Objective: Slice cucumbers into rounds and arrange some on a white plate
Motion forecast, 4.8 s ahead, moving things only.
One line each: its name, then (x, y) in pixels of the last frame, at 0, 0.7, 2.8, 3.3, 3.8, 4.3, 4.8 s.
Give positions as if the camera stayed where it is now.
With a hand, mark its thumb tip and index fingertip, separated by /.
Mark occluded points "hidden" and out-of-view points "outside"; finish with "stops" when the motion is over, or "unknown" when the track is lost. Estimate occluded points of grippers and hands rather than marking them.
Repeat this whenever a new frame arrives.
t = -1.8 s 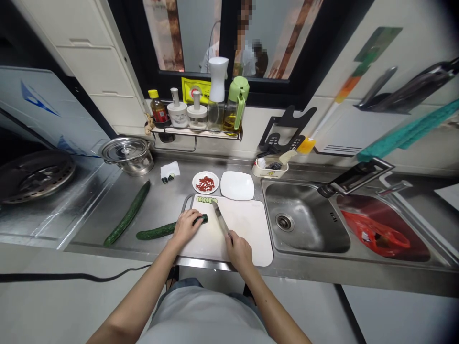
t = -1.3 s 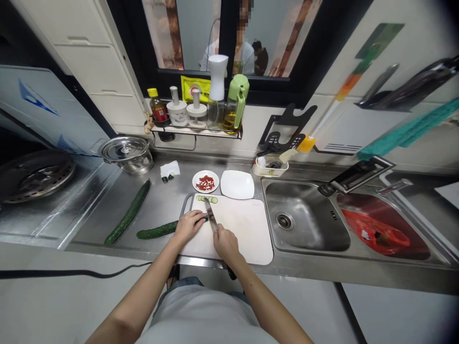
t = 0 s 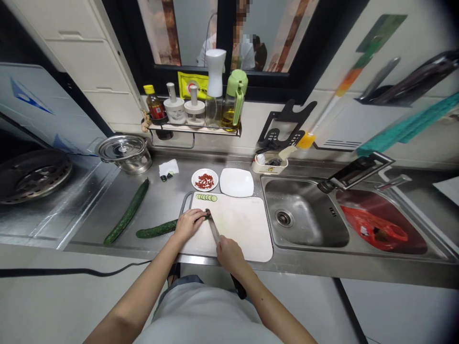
kitchen knife with black handle: (217, 238) (214, 231) (212, 229) (211, 226) (211, 226) (213, 232) (212, 227)
right hand: (222, 242)/(220, 243) (218, 236)/(216, 235) (216, 235)/(214, 234) (212, 225)/(210, 224) (214, 229)/(212, 227) (217, 237)/(214, 236) (212, 228)/(211, 225)

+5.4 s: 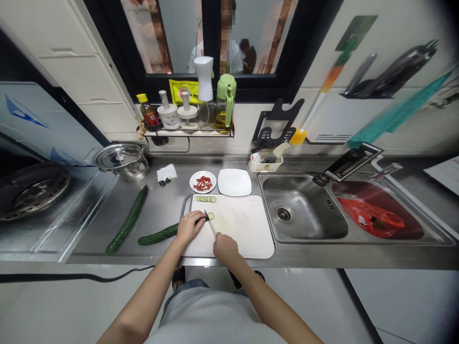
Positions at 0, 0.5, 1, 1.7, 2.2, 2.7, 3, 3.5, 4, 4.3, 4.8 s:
kitchen knife with black handle: (215, 235) (220, 244) (234, 249) (240, 247) (241, 245) (243, 242) (243, 240) (242, 238) (245, 238) stops
cucumber with a cut end: (172, 230) (172, 230) (172, 230) (172, 230) (172, 230) (172, 230) (172, 230) (174, 226) (164, 220) (157, 213) (157, 213)
round cucumber slice: (211, 216) (211, 216) (211, 216) (214, 211) (215, 199) stops
left hand: (204, 219)/(206, 216) (204, 219)/(206, 216) (210, 219)/(211, 214) (214, 209)/(214, 209) (215, 197)/(215, 198) (216, 196)/(216, 197) (213, 198)/(213, 197) (183, 232)/(183, 216) (174, 219)/(172, 211) (168, 209)/(163, 203) (169, 208)/(162, 203)
right hand: (219, 241)/(217, 241) (226, 251)/(222, 250) (239, 253)/(235, 256) (244, 250)/(240, 253) (245, 249)/(241, 251) (246, 245)/(243, 248) (246, 243)/(242, 246) (244, 239)/(241, 244) (247, 239)/(244, 243) stops

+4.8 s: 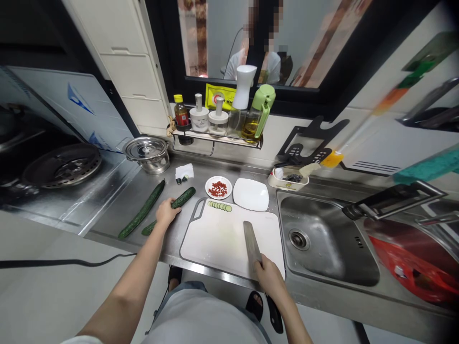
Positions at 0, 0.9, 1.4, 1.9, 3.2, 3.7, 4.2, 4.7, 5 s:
kitchen knife with black handle: (255, 257) (258, 259) (258, 258) (252, 256) (236, 252) (237, 251) (237, 249) stops
round cucumber slice: (229, 208) (230, 209) (230, 210) (218, 222) stops
left hand: (180, 208)/(175, 201) (228, 211)/(228, 206) (230, 211)/(230, 212) (216, 222)/(214, 223) (214, 224)/(214, 221) stops
right hand: (257, 260)/(253, 262) (262, 263)/(257, 264) (262, 262)/(257, 265) (256, 260)/(252, 262) (242, 259)/(240, 257) (245, 257)/(241, 255) (245, 255)/(241, 253) (243, 253)/(239, 251) (242, 251)/(237, 249)

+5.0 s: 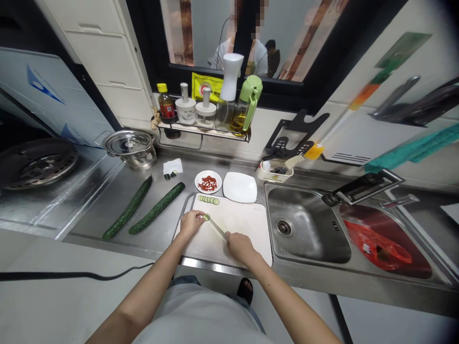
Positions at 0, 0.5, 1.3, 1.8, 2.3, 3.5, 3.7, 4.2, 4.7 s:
kitchen knife with black handle: (226, 237) (226, 236) (226, 237) (226, 235) (228, 239) (243, 242) stops
round cucumber slice: (207, 217) (207, 217) (207, 217) (207, 217) (207, 217) (200, 205) (199, 206) hidden hidden
left hand: (203, 219)/(204, 214) (203, 218)/(203, 214) (203, 219)/(203, 215) (204, 219)/(203, 215) (203, 218)/(204, 215) (197, 205)/(196, 205) (197, 205)/(196, 205) (208, 202)/(209, 200) (216, 201)/(218, 200)
right hand: (232, 241)/(228, 240) (232, 241)/(228, 239) (232, 241)/(228, 240) (231, 240)/(227, 239) (236, 245)/(231, 244) (247, 248)/(245, 251) stops

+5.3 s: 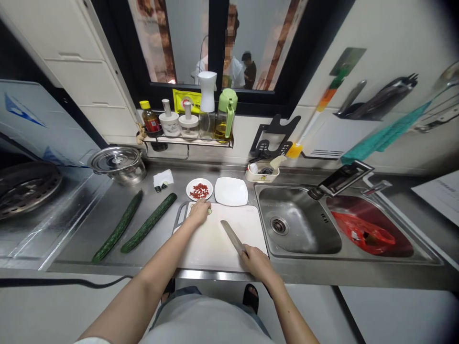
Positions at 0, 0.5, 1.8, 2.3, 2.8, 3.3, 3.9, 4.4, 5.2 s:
kitchen knife with black handle: (240, 247) (235, 248) (228, 254) (227, 252) (225, 250) (225, 250) (226, 250) (225, 250) (228, 253)
round cucumber slice: (209, 211) (206, 227) stops
left hand: (208, 211)/(211, 210) (205, 227)/(203, 229) (200, 227)/(199, 227) stops
right hand: (244, 252)/(242, 254) (240, 254)/(240, 257) (236, 260)/(232, 261) (233, 258)/(230, 258) (231, 255)/(228, 254) (231, 255)/(228, 254) (231, 255)/(228, 255) (231, 254)/(228, 254) (235, 259)/(232, 259)

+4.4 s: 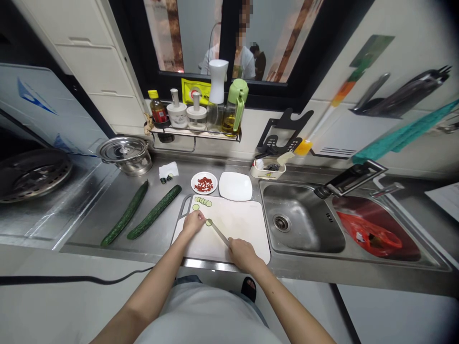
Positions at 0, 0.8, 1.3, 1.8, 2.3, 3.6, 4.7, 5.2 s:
kitchen knife with black handle: (228, 243) (231, 246) (242, 242) (248, 233) (242, 233) (242, 233) (238, 236) (231, 244)
round cucumber slice: (209, 223) (209, 223) (209, 222) (209, 222) (196, 208) hidden hidden hidden
round cucumber slice: (209, 204) (209, 204) (209, 204) (209, 204) (209, 204) (209, 203) (211, 219) (211, 219)
left hand: (204, 220)/(203, 220) (204, 219)/(203, 219) (207, 221)/(206, 217) (208, 224)/(208, 220) (194, 207)/(194, 205) (208, 204)/(210, 202) (210, 213)/(213, 214) (205, 217)/(208, 218)
right hand: (233, 247)/(230, 247) (238, 252)/(235, 252) (244, 247)/(242, 243) (250, 240)/(251, 239) (246, 242)/(246, 246) (246, 243)/(246, 245) (243, 247)/(243, 250) (239, 255)/(240, 259)

